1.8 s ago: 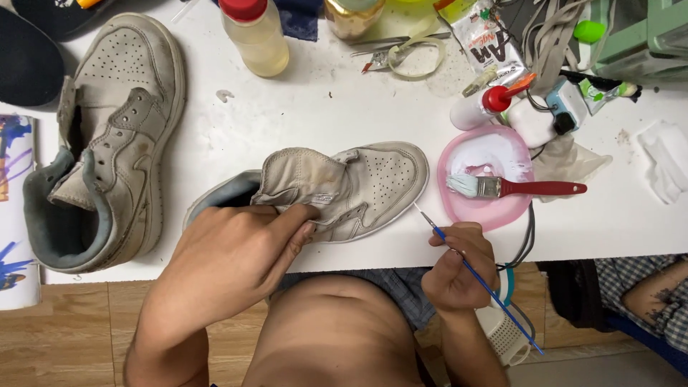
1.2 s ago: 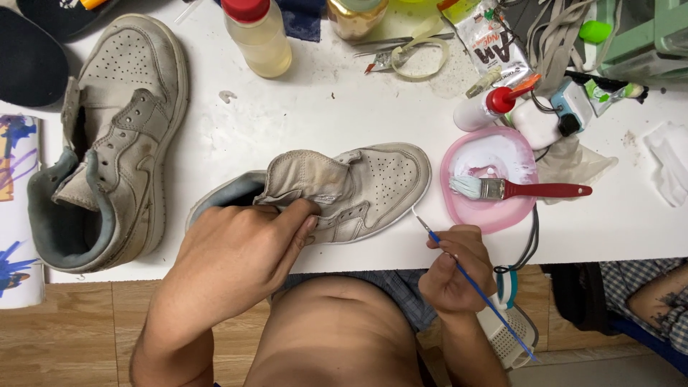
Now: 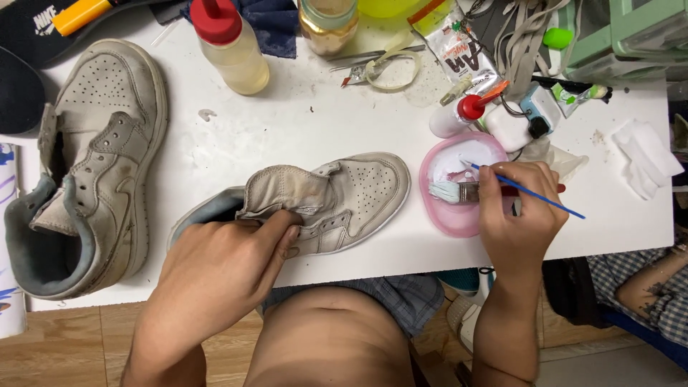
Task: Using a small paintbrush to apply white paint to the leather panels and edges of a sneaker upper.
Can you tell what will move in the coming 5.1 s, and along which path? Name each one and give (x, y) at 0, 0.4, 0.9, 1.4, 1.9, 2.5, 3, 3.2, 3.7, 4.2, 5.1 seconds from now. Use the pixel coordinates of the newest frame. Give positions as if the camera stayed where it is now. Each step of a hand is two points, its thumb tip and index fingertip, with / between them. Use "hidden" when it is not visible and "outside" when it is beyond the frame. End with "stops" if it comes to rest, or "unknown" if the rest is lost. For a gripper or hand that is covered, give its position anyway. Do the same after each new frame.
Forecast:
thin blue paintbrush: (523, 189) (529, 196) (525, 192) (551, 253) (503, 273) (464, 288) (463, 288) (460, 288) (474, 275) (474, 280) (472, 281)
right hand: (487, 165)/(494, 173) (486, 173)/(490, 180) (483, 170)/(492, 173) (509, 219)/(518, 223) (468, 255)/(472, 246) (438, 261)/(440, 259) (435, 262)/(439, 260) (431, 262)/(435, 258) (446, 245)/(443, 251) (445, 249)/(437, 256) (439, 252)/(439, 258)

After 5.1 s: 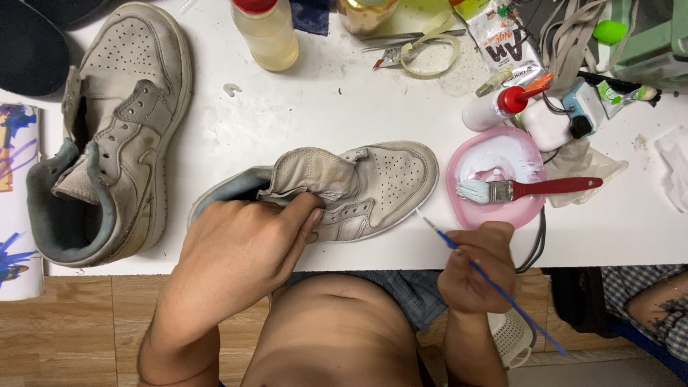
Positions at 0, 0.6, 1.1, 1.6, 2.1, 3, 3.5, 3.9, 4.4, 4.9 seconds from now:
grey sneaker with white-painted midsole: (323, 196) (322, 196) (322, 195) (317, 201) (314, 206) (309, 213) (321, 207) stops
thin blue paintbrush: (492, 283) (495, 281) (481, 282) (511, 282) outside outside (614, 201) (591, 192) (580, 188) (573, 193)
left hand: (311, 219)/(294, 222) (313, 217)/(294, 219) (312, 217)/(292, 220) (309, 222)/(292, 221) (315, 232)/(299, 226) (279, 264)/(262, 231) (297, 250)/(288, 211) (293, 234)/(284, 213) (293, 227)/(288, 213) (291, 228)/(284, 214)
right hand: (460, 250)/(458, 256) (463, 249)/(457, 253) (449, 252)/(456, 251) (474, 256)/(484, 257) outside (679, 227)/outside (597, 190)/(606, 190) (579, 182)/(585, 184) (568, 177)/(572, 179) (564, 184)/(563, 183)

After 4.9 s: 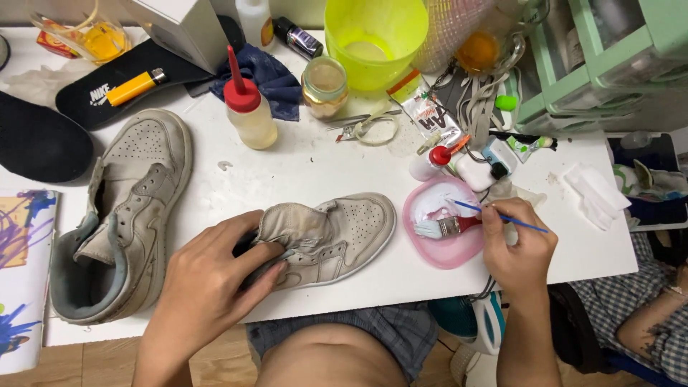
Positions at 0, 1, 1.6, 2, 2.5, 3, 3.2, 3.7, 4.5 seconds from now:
thin blue paintbrush: (497, 215) (432, 288) (427, 285) (427, 287) (434, 286) (437, 282) (439, 285) (429, 305) (442, 296)
left hand: (279, 263)/(273, 253) (281, 248)/(274, 245) stops
right hand: (488, 209)/(489, 209) (432, 285)/(423, 283) (429, 282)/(422, 280) (429, 283)/(419, 281) (433, 279)/(423, 280) (437, 276)/(431, 276) (442, 282)/(435, 283) (429, 300)/(421, 300) (448, 293)/(435, 290)

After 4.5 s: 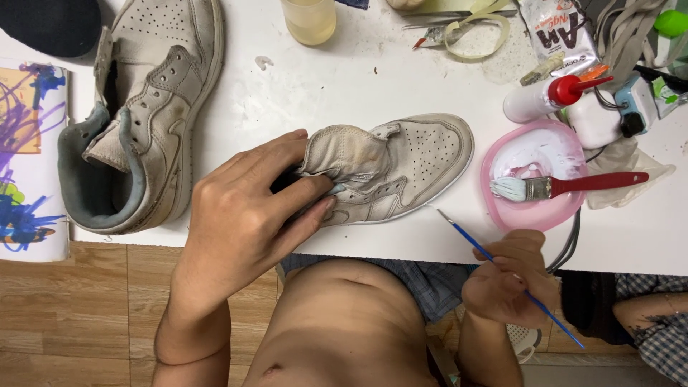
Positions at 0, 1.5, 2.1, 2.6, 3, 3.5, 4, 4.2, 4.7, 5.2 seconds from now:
grey sneaker with white-painted midsole: (356, 176) (357, 176) (357, 176) (357, 176) (356, 176) (356, 176) (356, 178) (355, 177) (355, 176) (343, 181)
thin blue paintbrush: (507, 276) (449, 295) (455, 293) (472, 293) (474, 286) (445, 298) (439, 299) (463, 295) (448, 299) (517, 307)
left hand: (330, 190)/(318, 187) (330, 192)/(321, 186) (328, 189)/(321, 186) (329, 190)/(319, 186) (329, 190)/(319, 186) (330, 192)/(321, 186) (329, 191)/(319, 187) (329, 193)/(319, 187) (329, 192)/(319, 186) (315, 195)/(298, 188)
right hand: (520, 278)/(497, 266) (454, 290)/(442, 285) (460, 289)/(450, 287) (482, 292)/(469, 286) (487, 287)/(471, 279) (444, 282)/(435, 301) (444, 300)/(436, 290) (467, 287)/(457, 289) (453, 294)/(443, 290) (530, 290)/(504, 303)

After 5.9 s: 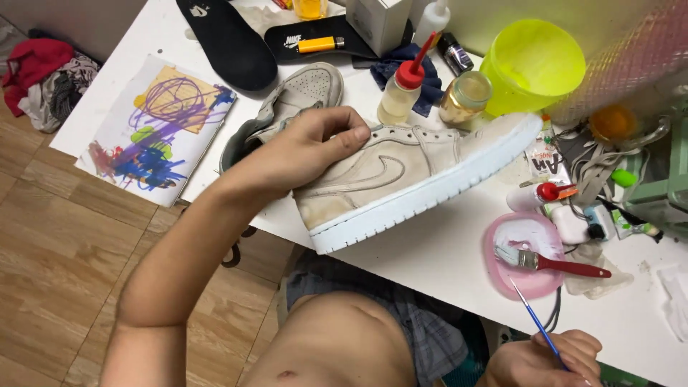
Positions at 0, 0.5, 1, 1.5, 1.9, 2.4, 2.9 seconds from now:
grey sneaker with white-painted midsole: (409, 172) (429, 159) (430, 161) (423, 186) (432, 185) (436, 190) (438, 192)
thin blue paintbrush: (545, 335) (539, 327) (538, 326) (582, 328) (456, 299) (453, 295) (463, 292)
left hand: (368, 132)/(369, 146) (362, 140)/(369, 149) (361, 148)/(374, 152) (369, 174)/(367, 178) (377, 177)/(374, 181) (382, 180)/(379, 185) (385, 184)/(382, 187)
right hand: (589, 384)/(554, 355) (577, 381)/(559, 352) (573, 385)/(551, 347) (570, 386)/(592, 348) (403, 306)/(409, 285) (397, 307)/(401, 285) (409, 300)/(411, 280)

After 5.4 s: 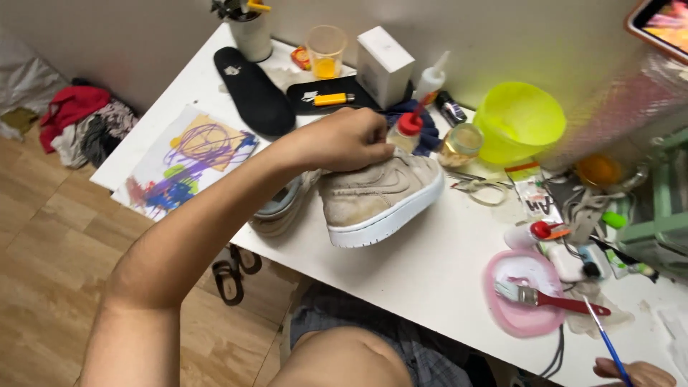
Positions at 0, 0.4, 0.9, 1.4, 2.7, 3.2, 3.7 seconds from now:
grey sneaker with white-painted midsole: (382, 188) (388, 214) (414, 193) (417, 186) (436, 233) stops
thin blue paintbrush: (609, 346) (604, 366) (613, 383) (608, 358) hidden hidden (585, 374)
left hand: (392, 151)/(376, 152) (387, 195)/(377, 188) (371, 184)/(368, 184) (372, 171)/(371, 176) (419, 246)/(413, 240) stops
right hand: outside/(637, 363) outside outside outside/(626, 380) unknown

